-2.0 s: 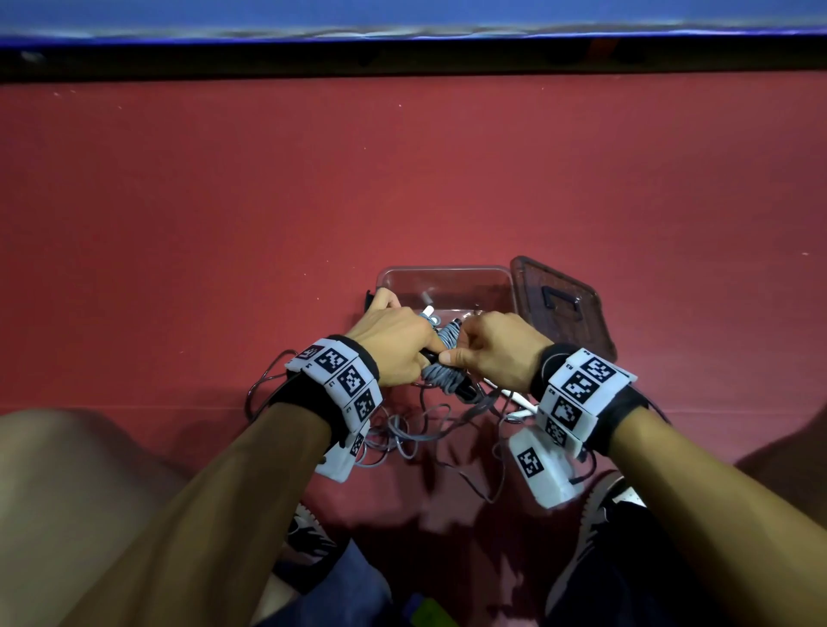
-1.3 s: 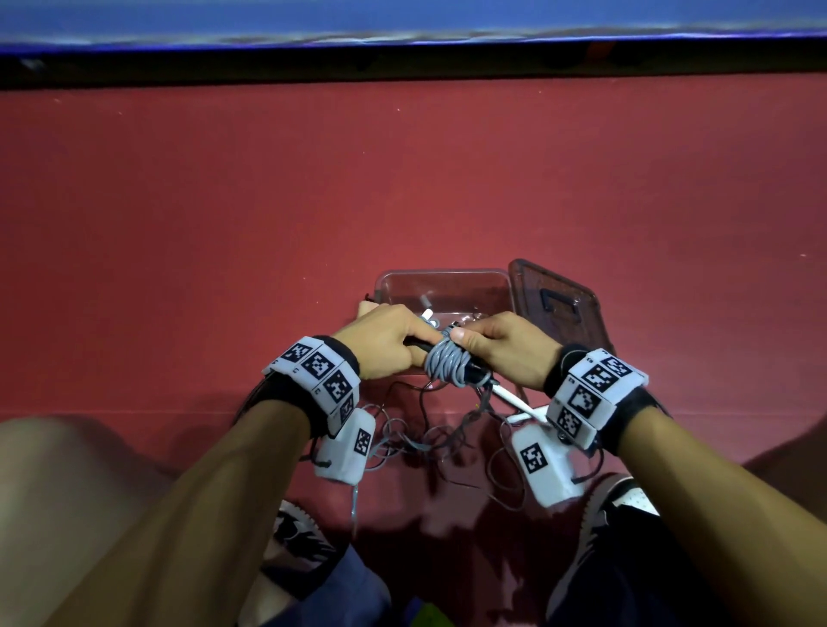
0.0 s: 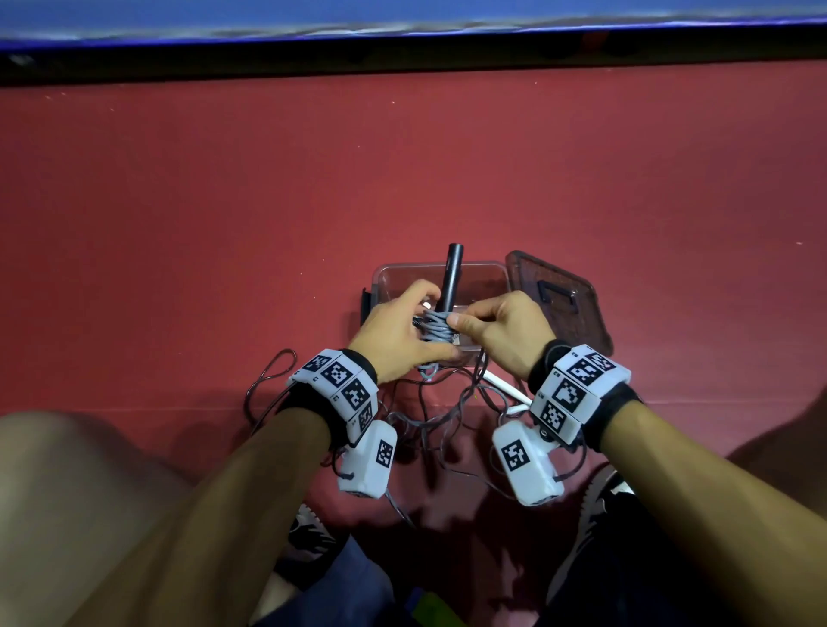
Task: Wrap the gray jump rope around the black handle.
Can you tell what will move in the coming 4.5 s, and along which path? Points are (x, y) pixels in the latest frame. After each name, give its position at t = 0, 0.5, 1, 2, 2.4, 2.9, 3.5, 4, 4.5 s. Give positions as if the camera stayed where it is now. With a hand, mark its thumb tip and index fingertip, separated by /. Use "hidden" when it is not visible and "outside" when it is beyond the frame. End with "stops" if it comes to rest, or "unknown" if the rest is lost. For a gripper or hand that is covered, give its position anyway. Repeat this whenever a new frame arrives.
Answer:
left hand: (462, 355)/(444, 304) (448, 332)/(438, 296) (434, 327)/(435, 299) (442, 333)/(438, 302) (443, 328)/(443, 311) (446, 325)/(428, 296) (450, 314)/(441, 309) (434, 313)/(448, 306) (457, 332)/(446, 299)
right hand: (448, 315)/(446, 325) (446, 322)/(440, 329) (464, 314)/(452, 304) (462, 322)/(457, 326) (452, 314)/(459, 322) (457, 305)/(444, 309) (461, 301)/(447, 316) (460, 296)/(449, 322) (456, 313)/(469, 333)

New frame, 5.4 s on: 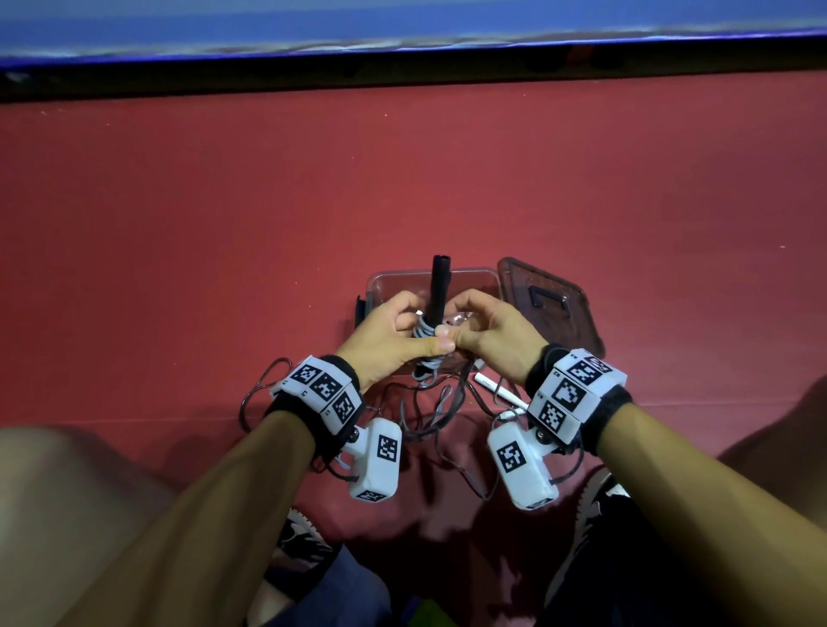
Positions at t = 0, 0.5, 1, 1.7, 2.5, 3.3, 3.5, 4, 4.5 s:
gray jump rope with black handles: (430, 330) (433, 327) (430, 319) (436, 321) (433, 321) stops
left hand: (454, 347)/(437, 318) (433, 328)/(438, 306) (446, 317)/(437, 296) (446, 317)/(430, 309) (419, 329)/(432, 303) (423, 315)/(430, 304) (422, 309)/(431, 295) (410, 306)/(422, 293) (439, 327)/(432, 299)
right hand: (440, 330)/(448, 325) (445, 315)/(458, 325) (450, 303)/(441, 323) (453, 307)/(458, 321) (446, 307)/(448, 335) (448, 315)/(446, 332) (452, 318)/(449, 333) (454, 310)/(443, 327) (446, 324)/(444, 332)

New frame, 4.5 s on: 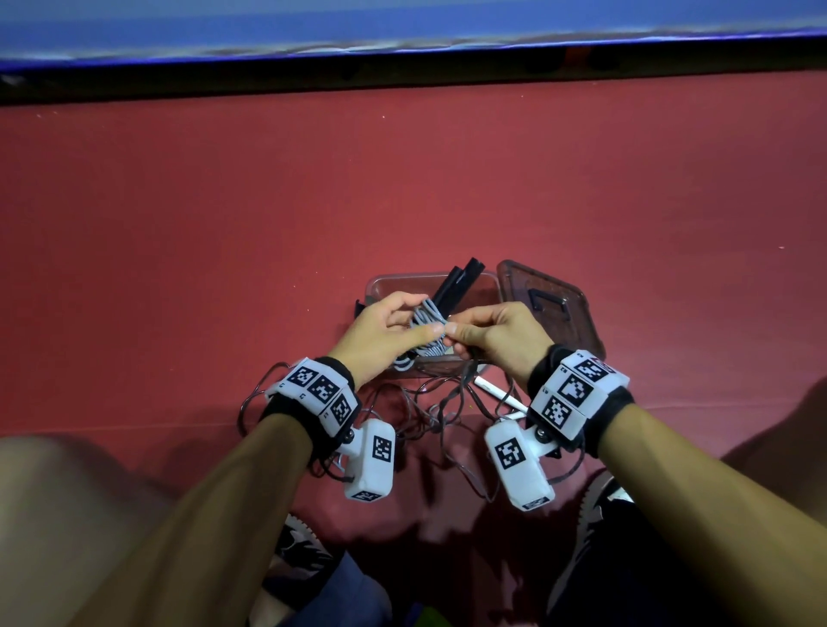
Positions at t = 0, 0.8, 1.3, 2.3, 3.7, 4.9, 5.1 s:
left hand: (439, 332)/(432, 304) (423, 332)/(441, 316) (433, 315)/(442, 313) (407, 317)/(415, 308) (428, 320)/(438, 307) (447, 351)/(440, 304) (448, 355)/(439, 304)
right hand: (446, 330)/(445, 337) (439, 318)/(456, 334) (449, 320)/(447, 340) (462, 334)/(458, 335) (456, 312)/(449, 320) (436, 323)/(444, 329) (441, 321)/(447, 335)

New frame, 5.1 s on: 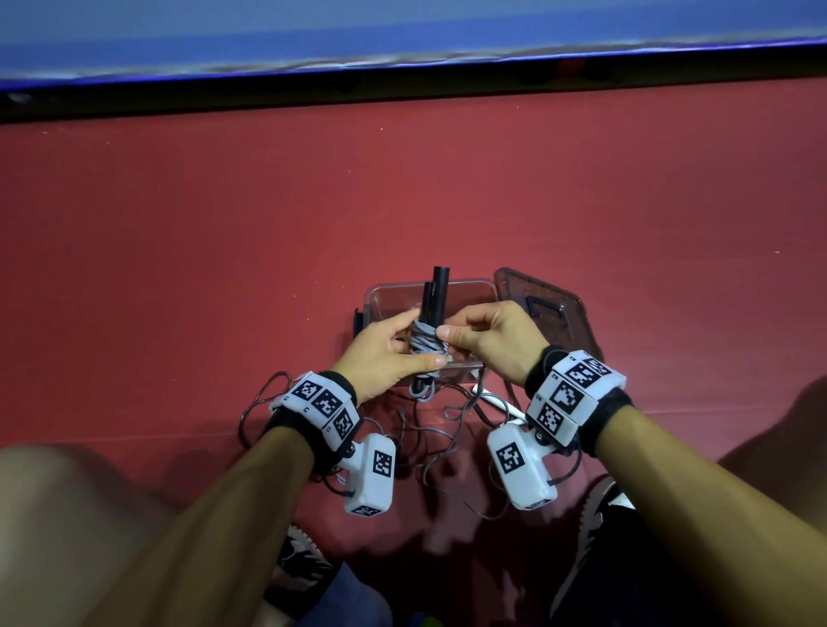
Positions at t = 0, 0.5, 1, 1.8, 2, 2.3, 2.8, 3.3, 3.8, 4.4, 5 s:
left hand: (444, 362)/(435, 311) (432, 363)/(444, 324) (437, 360)/(421, 323) (416, 339)/(426, 319) (414, 344)/(429, 326) (423, 343)/(436, 324) (426, 340)/(420, 324) (441, 347)/(436, 322) (448, 359)/(440, 320) (423, 356)/(436, 331) (414, 339)/(430, 309)
right hand: (437, 329)/(444, 342) (436, 325)/(449, 353) (437, 331)/(442, 356) (436, 320)/(454, 339) (442, 321)/(448, 330) (445, 320)/(433, 318) (451, 320)/(438, 323) (442, 321)/(437, 325) (442, 318)/(436, 317) (441, 323)/(453, 323) (447, 315)/(442, 314)

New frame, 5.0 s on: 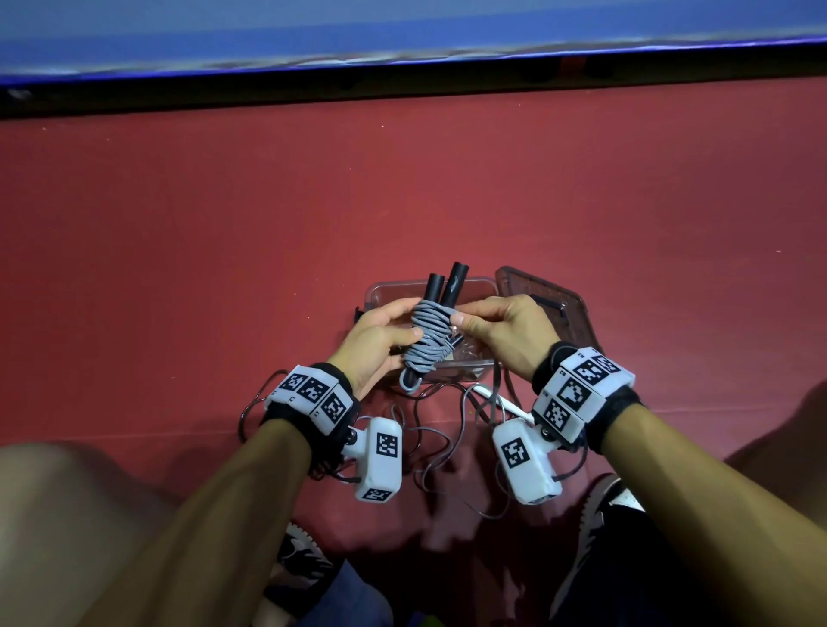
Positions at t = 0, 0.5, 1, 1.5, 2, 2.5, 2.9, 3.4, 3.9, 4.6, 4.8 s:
left hand: (416, 338)/(432, 308) (438, 351)/(431, 314) (447, 350)/(444, 314) (428, 341)/(440, 321) (414, 334)/(429, 314) (442, 352)/(420, 319) (443, 349)/(420, 326) (445, 339)/(441, 314) (426, 335)/(434, 315) (423, 325)/(427, 308) (422, 323)/(427, 306)
right hand: (449, 314)/(444, 312) (445, 319)/(439, 318) (442, 324)/(438, 317) (455, 315)/(448, 320) (456, 314)/(452, 328) (449, 319)/(448, 326) (452, 324)/(445, 324) (444, 315)/(453, 322) (454, 310)/(452, 321) (450, 310)/(442, 306) (451, 315)/(438, 307)

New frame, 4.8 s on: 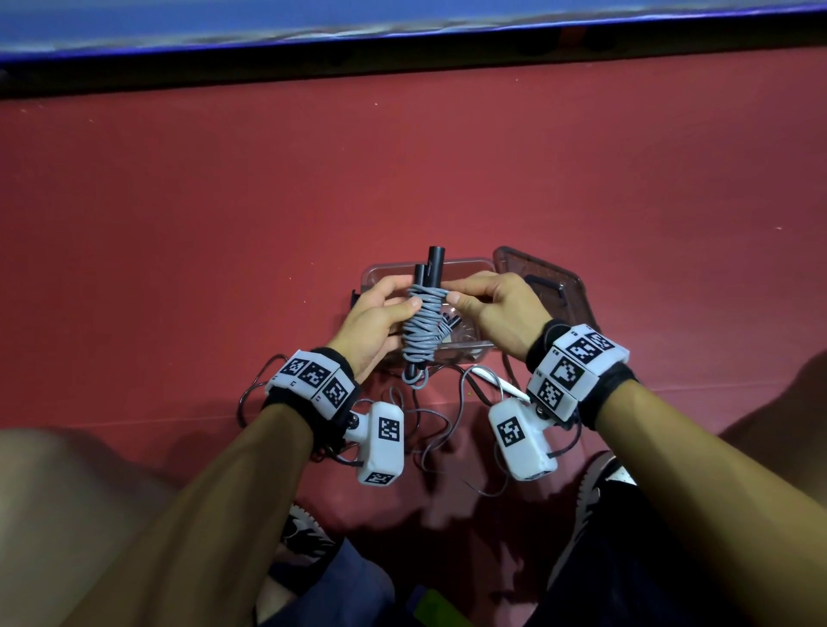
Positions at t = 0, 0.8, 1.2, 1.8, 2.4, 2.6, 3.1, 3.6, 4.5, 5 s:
gray jump rope with black handles: (424, 323) (431, 341) (423, 344) (422, 351) (424, 348) (421, 350) (421, 347) (430, 332) stops
left hand: (418, 303)/(423, 286) (431, 308)/(444, 307) (428, 310)/(439, 303) (443, 311)/(446, 320) (439, 312)/(430, 335) (436, 314)/(424, 338) (430, 314)/(443, 307) (435, 308)/(448, 298) (441, 316)/(445, 307) (436, 317)/(435, 306)
right hand: (448, 295)/(435, 287) (444, 304)/(449, 292) (446, 311)/(449, 298) (449, 299)/(451, 300) (444, 292)/(439, 298) (445, 294)/(437, 302) (449, 288)/(442, 301) (453, 291)/(450, 298) (458, 302)/(449, 303) (452, 304)/(438, 306)

